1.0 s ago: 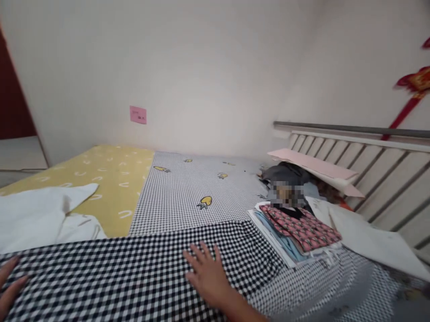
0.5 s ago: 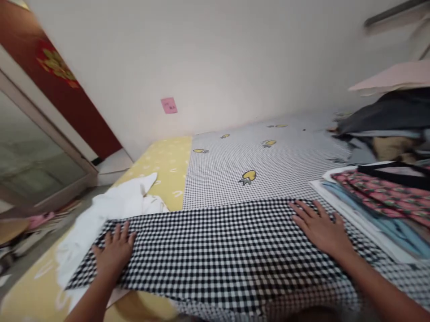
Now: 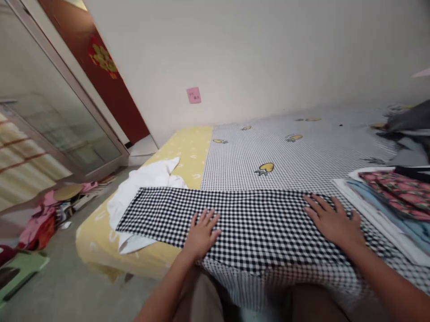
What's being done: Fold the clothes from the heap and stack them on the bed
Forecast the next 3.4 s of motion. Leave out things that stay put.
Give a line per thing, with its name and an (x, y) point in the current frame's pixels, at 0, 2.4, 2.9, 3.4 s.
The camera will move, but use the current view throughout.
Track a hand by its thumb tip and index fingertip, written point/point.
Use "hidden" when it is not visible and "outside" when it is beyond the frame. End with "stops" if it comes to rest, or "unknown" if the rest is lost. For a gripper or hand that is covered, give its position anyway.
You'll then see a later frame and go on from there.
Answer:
black-and-white checkered pants: (245, 225) (202, 226) (188, 225) (174, 245)
left hand: (220, 232)/(222, 218) (120, 218)/(118, 223) (123, 233)/(121, 236) (151, 200)/(150, 201)

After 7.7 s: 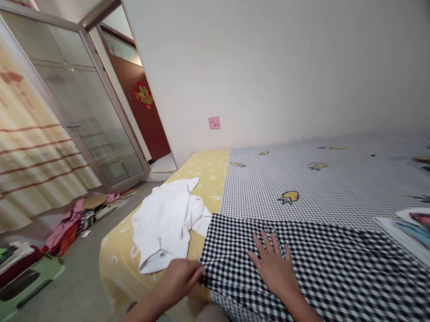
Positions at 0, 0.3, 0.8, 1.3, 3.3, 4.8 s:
black-and-white checkered pants: hidden (305, 262) (302, 256) (295, 251) (285, 261) (255, 261)

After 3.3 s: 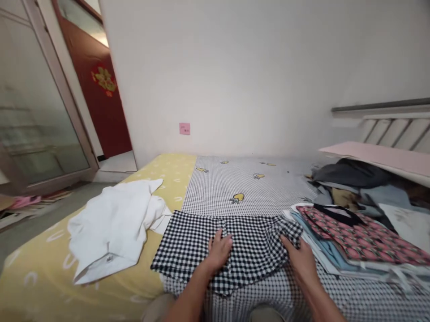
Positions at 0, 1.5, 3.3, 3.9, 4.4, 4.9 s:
black-and-white checkered pants: (228, 249) (206, 252) (251, 241) (249, 239) (252, 234) (252, 234)
left hand: (229, 235)/(231, 233) (178, 221)/(178, 219) unknown
right hand: (281, 234)/(282, 231) (249, 241)/(250, 239) (252, 231)/(249, 223) (251, 225)/(243, 223) (294, 263)/(293, 248) (239, 225)/(236, 216)

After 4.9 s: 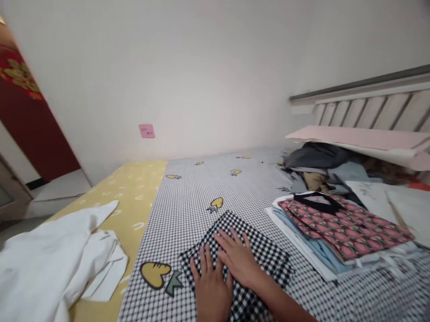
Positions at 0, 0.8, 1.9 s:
left hand: (229, 269)/(220, 251) (224, 265)/(218, 245) (229, 307)/(238, 301)
right hand: (220, 250)/(215, 235) (260, 259)/(256, 242) outside

